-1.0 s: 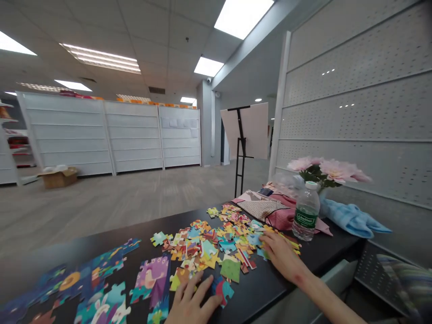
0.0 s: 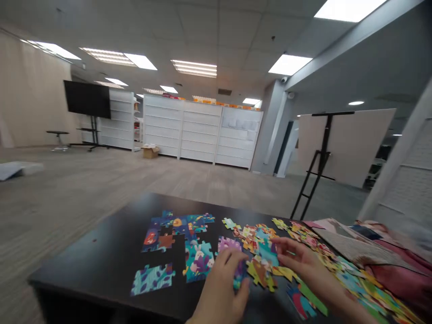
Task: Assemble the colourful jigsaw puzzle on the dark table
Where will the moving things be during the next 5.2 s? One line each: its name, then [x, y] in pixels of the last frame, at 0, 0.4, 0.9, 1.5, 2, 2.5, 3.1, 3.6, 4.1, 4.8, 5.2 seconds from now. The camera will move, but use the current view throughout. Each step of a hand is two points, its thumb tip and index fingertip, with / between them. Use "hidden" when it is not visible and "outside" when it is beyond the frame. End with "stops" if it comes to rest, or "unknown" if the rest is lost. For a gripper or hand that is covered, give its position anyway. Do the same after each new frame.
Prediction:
teal jigsaw piece: [268, 254] [200, 249] [203, 251] [199, 252] [224, 225] [214, 243] [210, 251] stops
purple and pink joined puzzle section: [232, 252] [232, 252] [232, 252] [232, 252] [232, 252] [232, 252] [232, 252] [232, 252] [237, 260] stops
left hand: [243, 287]/[250, 261] [193, 262]/[202, 237] [195, 267]/[200, 237] [193, 269]/[196, 239] [188, 261]/[195, 243] [190, 272]/[196, 257] [204, 267]/[210, 258] [202, 269]/[210, 260] [201, 268]/[209, 261] [178, 252]/[191, 234] [180, 253]/[191, 239]
right hand: [276, 253]/[269, 243] [206, 249]/[203, 241] [215, 251]/[207, 240] [211, 256]/[206, 256] [231, 225]/[232, 230] [220, 240]/[221, 241] [220, 245]/[217, 249] [226, 266]/[220, 244] [236, 265]/[224, 245] [234, 272]/[221, 248] [237, 276]/[225, 241]

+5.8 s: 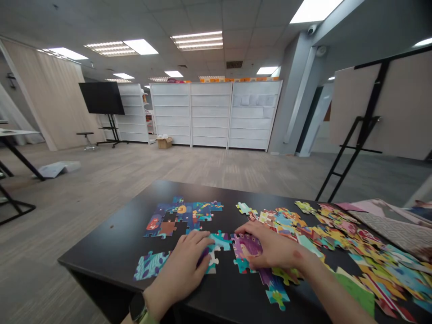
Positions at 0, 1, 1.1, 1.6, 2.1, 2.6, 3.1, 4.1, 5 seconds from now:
purple and pink joined puzzle section: [256, 256] [250, 257] [250, 257] [249, 256] [250, 255] [252, 251] [249, 250] [244, 237] [245, 237]
left hand: [207, 254]/[218, 245] [208, 254]/[217, 248] [208, 254]/[217, 248] [208, 255]/[218, 248] [214, 258]/[225, 248] [218, 264]/[229, 253] [218, 265]/[230, 253] [232, 251]/[239, 234] [232, 230]/[241, 230]
right hand: [253, 267]/[237, 235] [240, 263]/[230, 241] [238, 259]/[230, 242] [236, 244]/[232, 244] [238, 246]/[232, 235] [241, 242]/[236, 231] [243, 265]/[233, 231] [255, 235]/[246, 222] [254, 235]/[244, 226]

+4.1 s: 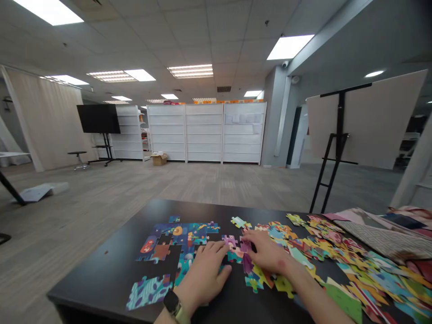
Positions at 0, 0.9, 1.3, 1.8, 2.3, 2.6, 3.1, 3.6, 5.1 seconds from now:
left hand: [229, 269]/[234, 251] [228, 247]/[236, 247] [232, 251]/[236, 258] [233, 251]/[236, 259] [233, 250]/[235, 253] [232, 248]/[235, 252] [225, 237]/[230, 232] [230, 245]/[237, 247] [232, 247]/[237, 252]
right hand: [250, 251]/[241, 239] [249, 251]/[239, 243] [269, 268]/[256, 257] [324, 296]/[311, 279] [337, 296]/[326, 283] [342, 293]/[335, 285] [344, 293]/[343, 282] [345, 293]/[338, 280] [343, 293]/[338, 282]

